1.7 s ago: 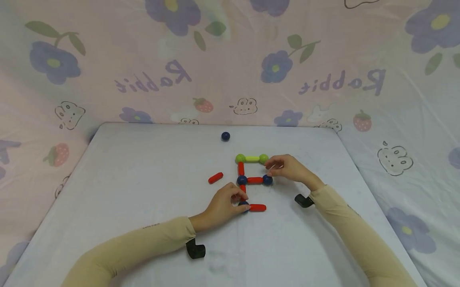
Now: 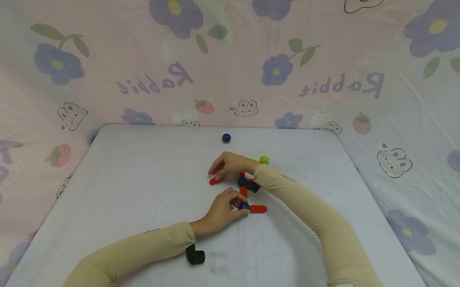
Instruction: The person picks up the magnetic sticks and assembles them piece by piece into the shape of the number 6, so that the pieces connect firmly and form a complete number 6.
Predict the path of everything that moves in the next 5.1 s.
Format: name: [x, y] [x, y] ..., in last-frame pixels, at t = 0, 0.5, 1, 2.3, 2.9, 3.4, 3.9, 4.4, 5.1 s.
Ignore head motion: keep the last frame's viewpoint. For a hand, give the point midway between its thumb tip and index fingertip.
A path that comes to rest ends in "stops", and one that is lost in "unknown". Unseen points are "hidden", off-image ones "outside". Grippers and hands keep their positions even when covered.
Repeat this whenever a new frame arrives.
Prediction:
red magnetic stick: [216, 179] [216, 179] [216, 179] [216, 176] [225, 168] [236, 167] [247, 166] [256, 163] [269, 165]
left hand: [249, 209] [249, 209] [249, 208] [250, 209] [250, 209] [250, 209] [250, 207] [254, 187] [266, 182]
right hand: [214, 177] [214, 179] [214, 181] [215, 179] [224, 171] [236, 169] [247, 168] [255, 166] [270, 168]

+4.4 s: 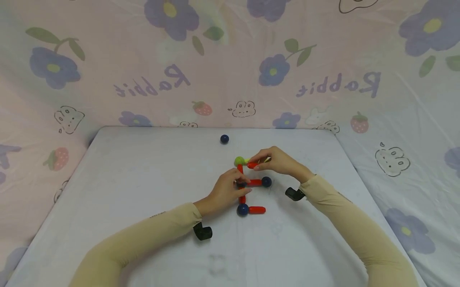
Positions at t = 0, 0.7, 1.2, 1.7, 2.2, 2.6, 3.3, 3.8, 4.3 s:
red magnetic stick: [254, 164] [268, 166] [273, 177] [271, 188] [269, 195] stops
left hand: [252, 188] [265, 183] stops
right hand: [254, 167] [268, 168] [272, 176] [272, 185] [271, 192] stops

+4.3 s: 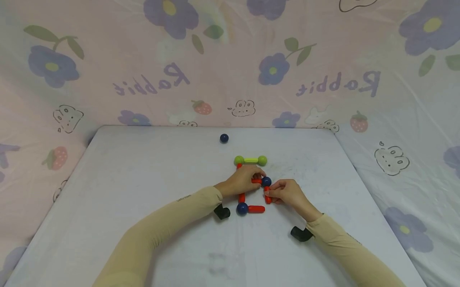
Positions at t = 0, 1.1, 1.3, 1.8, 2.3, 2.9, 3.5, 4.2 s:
dark blue magnetic ball: [224, 139] [224, 139] [224, 139] [224, 139] [224, 139] [224, 139] [225, 138] [246, 152]
left hand: [266, 182] [260, 211] stops
right hand: [270, 194] [256, 152] [243, 140] [228, 131] [226, 134] [224, 139] [225, 137] [247, 152]

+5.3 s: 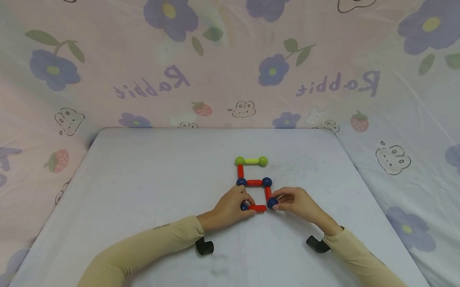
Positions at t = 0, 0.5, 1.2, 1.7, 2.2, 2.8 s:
left hand: [258, 211] [258, 211] [270, 191] [272, 194] stops

